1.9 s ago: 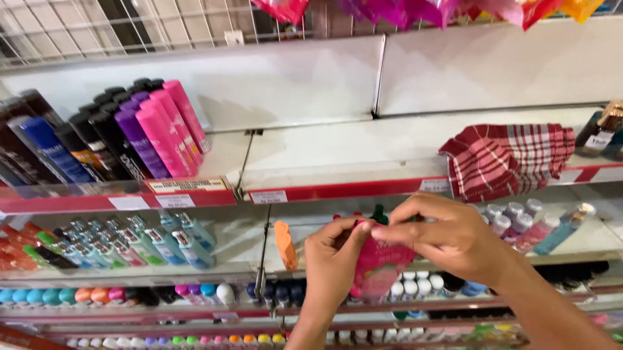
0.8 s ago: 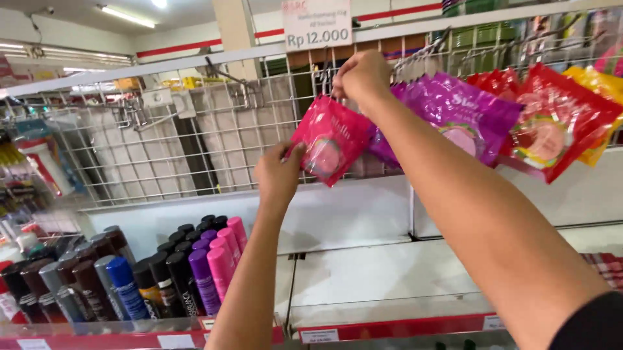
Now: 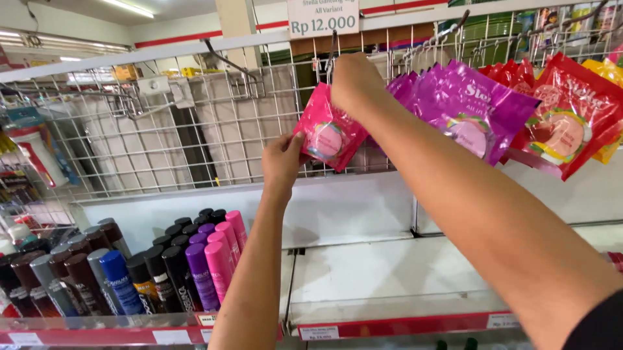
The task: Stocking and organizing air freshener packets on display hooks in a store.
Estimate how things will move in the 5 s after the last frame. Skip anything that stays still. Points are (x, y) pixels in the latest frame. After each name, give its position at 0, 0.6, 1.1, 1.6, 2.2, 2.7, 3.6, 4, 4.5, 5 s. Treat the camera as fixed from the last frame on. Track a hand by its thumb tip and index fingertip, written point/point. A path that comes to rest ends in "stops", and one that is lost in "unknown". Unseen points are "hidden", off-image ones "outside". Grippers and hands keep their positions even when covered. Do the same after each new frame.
pink Stella air freshener packet: (329, 129) (335, 124) (335, 122) (341, 120) hidden hidden hidden hidden hidden hidden
left hand: (298, 132)/(305, 137) (294, 143)/(300, 145) (293, 143)/(299, 146) (320, 270)/(328, 269) outside outside outside outside outside outside
right hand: (344, 82)/(346, 77) (342, 169)/(343, 165) (349, 160)/(347, 161) (366, 293)/(359, 288) outside outside outside outside outside outside

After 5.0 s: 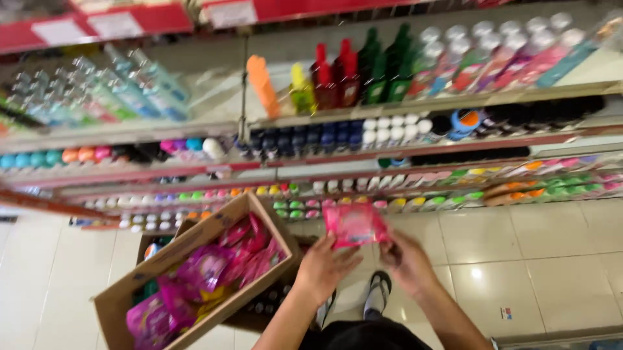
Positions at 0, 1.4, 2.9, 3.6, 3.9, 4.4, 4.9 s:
pink Stella air freshener packet: (354, 224) (354, 165) (514, 240) outside outside outside outside
red plaid cloth: hidden outside (479, 310) outside outside outside outside
left hand: (330, 231)/(341, 235) (318, 172)/(342, 153) (448, 215)/(458, 188) outside/(467, 239) outside/(531, 315) (543, 322)/(515, 263) (529, 272)/(529, 248)
right hand: (395, 232)/(390, 240) outside (457, 260)/(473, 249) outside/(563, 292) outside/(571, 244) outside/(584, 259) outside/(617, 260)

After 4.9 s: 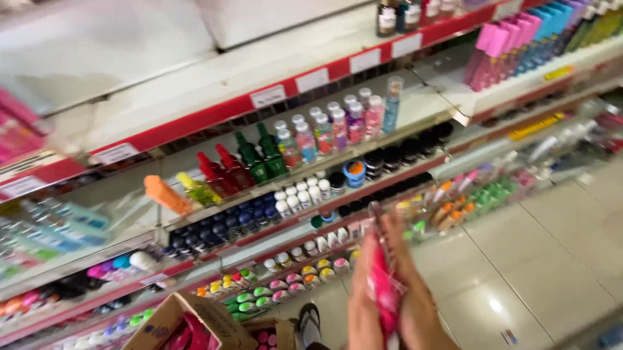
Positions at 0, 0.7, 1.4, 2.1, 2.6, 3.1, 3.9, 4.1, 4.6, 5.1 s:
pink Stella air freshener packet: (384, 282) (426, 230) (420, 226) (424, 220) (411, 224) (421, 229) (430, 228) (420, 231) (390, 236) (409, 235)
red plaid cloth: (387, 248) (429, 250) (433, 223) (420, 236) (407, 239) (419, 244) (430, 249) (420, 251) (403, 224) (433, 210)
left hand: (373, 253)/(383, 236) (417, 227)/(433, 202) (403, 215)/(426, 199) (413, 213)/(435, 205) (402, 218)/(421, 209) (412, 223)/(426, 212) (423, 224)/(431, 211) (414, 226)/(422, 214) (383, 227)/(399, 215) (408, 224)/(431, 213)
right hand: (400, 263)/(390, 216) (437, 247)/(452, 213) (441, 224)/(456, 198) (424, 236)/(447, 218) (416, 234)/(433, 218) (433, 230)/(444, 214) (442, 231)/(448, 214) (432, 234)/(439, 216) (403, 230)/(418, 207) (432, 220)/(452, 201)

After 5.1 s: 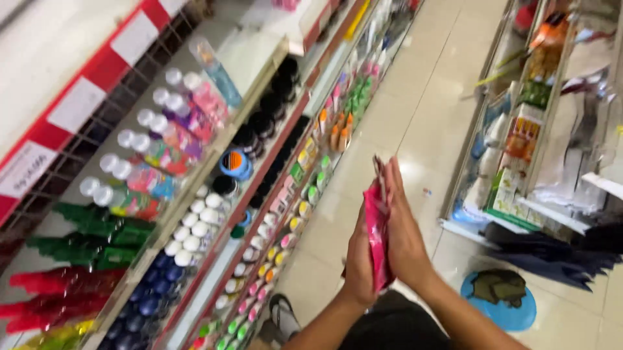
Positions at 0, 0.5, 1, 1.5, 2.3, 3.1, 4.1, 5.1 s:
pink Stella air freshener packet: (375, 233) (359, 200) (363, 192) (364, 205) (327, 259) (213, 337) (165, 334) (215, 252)
red plaid cloth: (383, 190) (363, 245) (360, 247) (380, 194) (364, 202) (230, 282) (187, 301) (249, 234)
left hand: (367, 222)/(376, 186) (350, 188)/(365, 157) (345, 180)/(359, 152) (347, 193)/(363, 165) (319, 245)/(327, 222) (210, 317)/(226, 321) (109, 343)/(126, 334) (153, 316)/(115, 325)
right hand: (391, 207)/(392, 164) (375, 225)/(378, 180) (377, 215)/(388, 173) (384, 199)/(390, 159) (354, 186)/(355, 173) (222, 272)/(216, 250) (174, 271)/(172, 255) (233, 248)/(222, 222)

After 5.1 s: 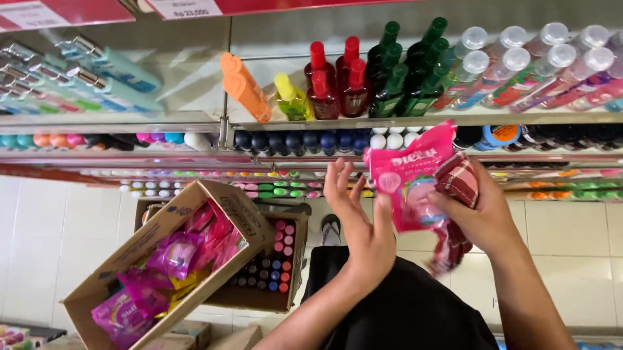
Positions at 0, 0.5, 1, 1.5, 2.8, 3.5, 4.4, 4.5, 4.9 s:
pink Stella air freshener packet: (411, 180) (406, 197) (390, 200) (399, 186) (349, 134) (267, 161) (253, 146) (253, 140) (228, 3)
red plaid cloth: (456, 204) (433, 195) (450, 206) (461, 214) (404, 126) outside outside stops
left hand: (376, 194)/(338, 161) (383, 203)/(407, 185) (360, 199)/(394, 178) (386, 185)/(419, 168) (363, 165)/(280, 83) (229, 162)/(87, 115) (208, 152)/outside (180, 153)/outside (135, 72)/(109, 2)
right hand: (432, 197)/(444, 167) (437, 191)/(434, 154) (457, 198)/(451, 172) (456, 214)/(459, 201) (370, 146)/(401, 63) outside (70, 102)/(72, 69) (49, 54)/(54, 22) unknown

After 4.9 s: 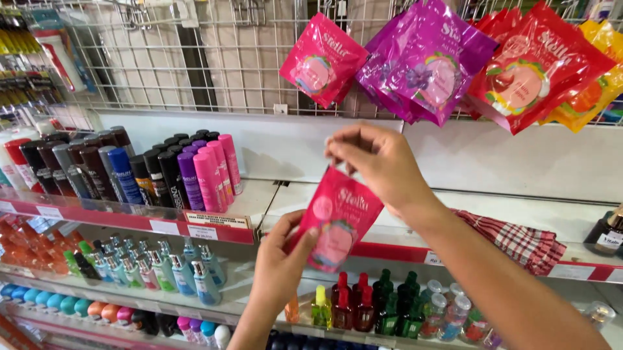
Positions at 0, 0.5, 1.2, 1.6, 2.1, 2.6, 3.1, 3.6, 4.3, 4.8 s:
pink Stella air freshener packet: (339, 220) (328, 108) (335, 76) (310, 62) (330, 78) (330, 78) (330, 71) (330, 71) hidden hidden
left hand: (316, 233)/(311, 212) (284, 105)/(288, 107) (288, 70)/(295, 75) (283, 69)/(288, 74) (286, 80)/(288, 83) (285, 79)/(290, 84) (275, 123)/(277, 122) (263, 323)/(263, 317) outside outside
right hand: (336, 149)/(330, 145) (313, 17)/(312, 15) outside (293, 58)/(295, 60) (332, 114)/(328, 120) (335, 118)/(330, 124) (320, 154)/(318, 158) (321, 311)/(318, 314) outside outside

